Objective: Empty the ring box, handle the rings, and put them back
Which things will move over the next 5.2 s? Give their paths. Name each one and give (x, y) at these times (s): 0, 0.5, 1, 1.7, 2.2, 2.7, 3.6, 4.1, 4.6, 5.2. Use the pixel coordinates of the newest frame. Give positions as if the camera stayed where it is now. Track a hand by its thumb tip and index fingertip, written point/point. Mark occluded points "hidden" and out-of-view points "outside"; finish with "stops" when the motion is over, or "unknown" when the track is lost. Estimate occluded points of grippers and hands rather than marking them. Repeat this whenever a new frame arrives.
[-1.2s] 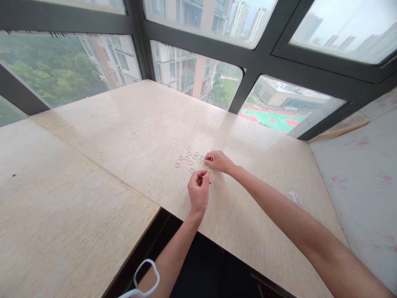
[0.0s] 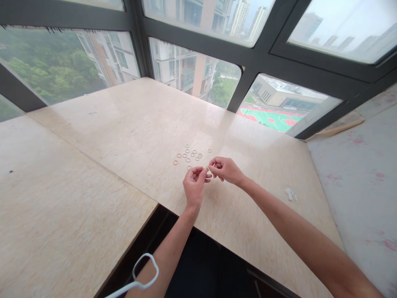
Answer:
right hand: (209, 168)/(211, 170) (210, 169)/(211, 171) (210, 172)/(210, 174) (212, 172)/(210, 169) (212, 175)/(210, 174) (212, 174)/(210, 173) (214, 168)/(212, 167) (201, 161)/(198, 161) (201, 158)/(199, 162) (202, 159)/(204, 161)

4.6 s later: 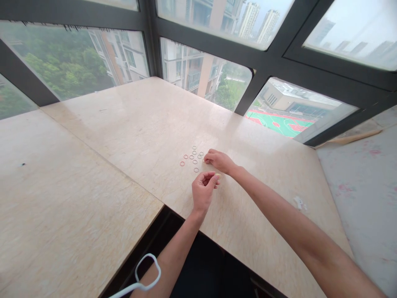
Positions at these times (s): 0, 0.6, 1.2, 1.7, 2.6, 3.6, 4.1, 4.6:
bunch of yellow rings: (219, 175) (218, 174) (217, 174) (217, 172) (231, 190) (286, 207) (281, 202) (279, 204)
yellow ring: (205, 161) (207, 159) (221, 175) hidden hidden hidden hidden hidden
left hand: (218, 175)/(215, 174) (218, 174)/(215, 174) (217, 173)/(212, 172) (220, 176)/(215, 173) (237, 197)/(233, 189) (297, 217)/(297, 214) (285, 217)/(283, 202) (280, 214)/(280, 207)
right hand: (208, 161)/(206, 164) (210, 161)/(211, 163) (223, 173)/(225, 177) (222, 173)/(224, 178) (241, 196)/(234, 192) (306, 217)/(298, 216) (296, 207)/(290, 206) (305, 204)/(298, 203)

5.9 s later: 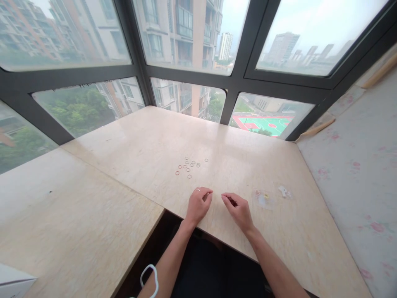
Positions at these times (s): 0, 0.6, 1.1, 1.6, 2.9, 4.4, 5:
red ring: (177, 173) (177, 173) (177, 173) (177, 173) hidden (174, 170) (174, 161)
left hand: (209, 194)/(213, 193) (208, 193)/(211, 192) (208, 193)/(211, 192) (207, 193)/(210, 193) (181, 174)/(182, 172) (173, 170)/(175, 170) (176, 157)/(175, 157)

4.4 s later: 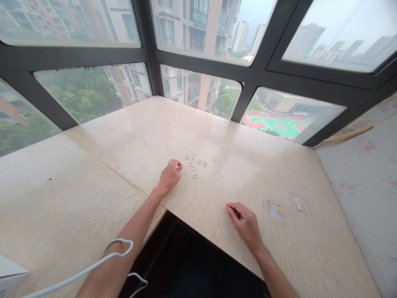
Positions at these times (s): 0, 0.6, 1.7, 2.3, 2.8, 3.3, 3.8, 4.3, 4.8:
red ring: (180, 168) (180, 158) hidden hidden hidden hidden hidden hidden hidden
dark purple ring: (187, 157) (187, 157) (184, 157) (178, 164) hidden hidden hidden hidden hidden
left hand: (179, 167)/(180, 168) (182, 154)/(181, 154) (173, 161)/(173, 158) (174, 163)/(177, 163) (180, 169)/(181, 164) stops
right hand: (229, 208)/(226, 208) (229, 207)/(226, 208) (187, 159)/(189, 162) (182, 165)/(182, 167) (191, 166)/(190, 167) (194, 171)/(196, 173) (190, 169)/(190, 170) (185, 167)/(185, 168) (195, 178)/(198, 181)

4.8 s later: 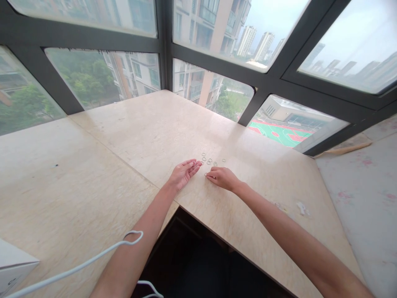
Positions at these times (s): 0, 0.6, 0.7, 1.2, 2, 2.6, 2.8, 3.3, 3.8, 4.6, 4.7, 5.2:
dark purple ring: (207, 175) (206, 165) (202, 166) (198, 166) (200, 169) (230, 198) (246, 204) (257, 208) (283, 206) (280, 209) stops
left hand: (194, 164)/(195, 161) (198, 167)/(201, 164) (198, 168)/(201, 164) (195, 165)/(197, 162) (196, 165)/(200, 165) (235, 197)/(239, 196) (251, 202)/(251, 201) (262, 206)/(263, 205) (289, 205)/(295, 207) (294, 216)/(297, 220) (295, 217)/(296, 220) (289, 212)/(294, 213)
right hand: (208, 177)/(209, 180) (207, 167)/(206, 169) (204, 167)/(203, 170) (206, 162)/(204, 162) (209, 169)/(209, 171) (238, 201)/(233, 201) (261, 215)/(255, 211) (284, 239)/(279, 238) (290, 238)/(282, 236) stops

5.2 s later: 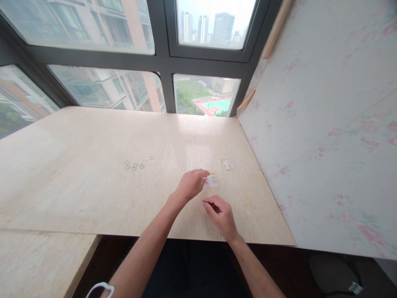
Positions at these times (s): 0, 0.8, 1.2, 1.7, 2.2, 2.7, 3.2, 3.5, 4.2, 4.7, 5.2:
dark green ring: (141, 166) (141, 166) (141, 166) (142, 169) (137, 170) (121, 186) (122, 183) stops
green ring: (151, 157) (151, 157) (151, 157) (151, 157) (151, 157) (151, 157) (151, 157) (150, 158) (127, 172) (123, 181) (125, 180)
left hand: (206, 180)/(211, 178) (135, 183)/(139, 183) (120, 182)/(125, 181) (119, 183)/(124, 182) stops
right hand: (206, 204)/(203, 205) (194, 202)/(193, 201) (139, 176)/(140, 174) (142, 170)/(142, 171) (139, 171)/(139, 173) (111, 187)/(120, 190) (131, 173)/(134, 173) (148, 161)/(149, 159) (119, 173)/(128, 167) (115, 184)/(123, 182) (118, 182)/(124, 179)

